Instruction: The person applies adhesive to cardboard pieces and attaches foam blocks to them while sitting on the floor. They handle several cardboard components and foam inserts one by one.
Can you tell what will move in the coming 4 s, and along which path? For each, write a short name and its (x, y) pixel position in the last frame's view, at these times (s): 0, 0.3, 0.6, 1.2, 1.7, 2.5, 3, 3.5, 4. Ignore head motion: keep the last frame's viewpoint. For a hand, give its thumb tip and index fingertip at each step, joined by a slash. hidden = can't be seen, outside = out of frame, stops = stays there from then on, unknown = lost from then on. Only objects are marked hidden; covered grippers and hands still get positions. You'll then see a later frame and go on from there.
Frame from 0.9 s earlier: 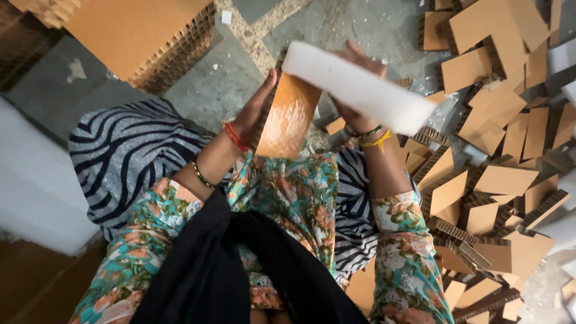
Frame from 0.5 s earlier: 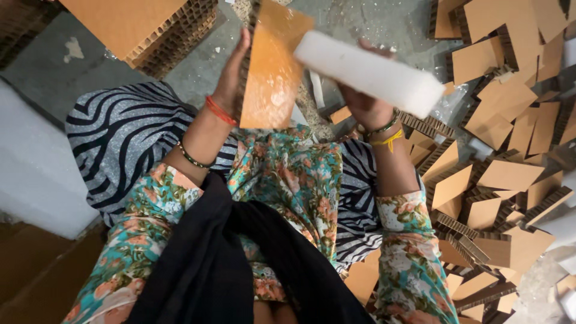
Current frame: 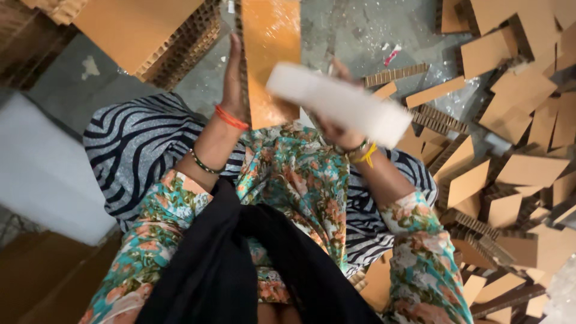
white foam block: (339, 103) (348, 81) (321, 126) (351, 99) (376, 31) (337, 32) stops
glue-coated honeycomb cardboard piece: (270, 56) (286, 90) (270, 58) (279, 71) (277, 79) (265, 66) (278, 68) (298, 80) (303, 81)
honeycomb cardboard piece: (468, 183) (468, 183) (468, 183) (468, 183) (468, 183) (489, 169) (347, 63) (333, 79) (333, 77)
left hand: (230, 37)/(276, 30) (257, 51)/(296, 53) (233, 38)/(275, 37) (249, 43)/(287, 43) (250, 48)/(288, 50) (246, 52)/(276, 49) (282, 80)/(289, 44) (307, 103)/(293, 46) (312, 102)/(294, 48)
right hand: (318, 103)/(331, 66) (316, 90)/(315, 80) (308, 143)/(303, 117) (323, 114)/(325, 84) (334, 54)/(342, 46) (447, 121)/(466, 125) (320, 101)/(342, 53) (314, 117)/(335, 66) (317, 118)/(337, 68)

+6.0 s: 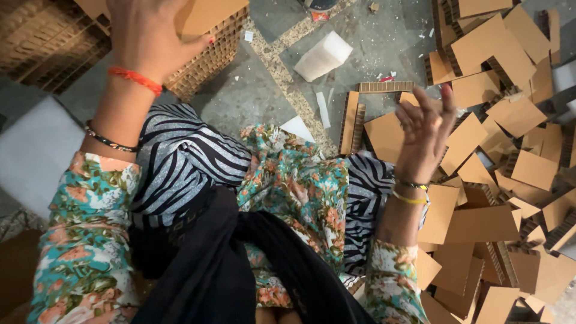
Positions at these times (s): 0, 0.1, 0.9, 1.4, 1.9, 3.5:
glue-coated honeycomb cardboard piece: (200, 13) (200, 13) (172, 10) (153, 9) stops
honeycomb cardboard piece: hidden hidden hidden (460, 125) (279, 98) (274, 80)
left hand: (202, 40)/outside (197, 41)/outside (279, 84)/(269, 51) (322, 133)/(326, 122) (248, 81)/(296, 75) (239, 60)/(272, 60)
right hand: (437, 116)/(448, 90) (451, 129)/(462, 104) (458, 164)/(477, 159) (459, 136)/(467, 123) (342, 105)/(360, 85) unknown

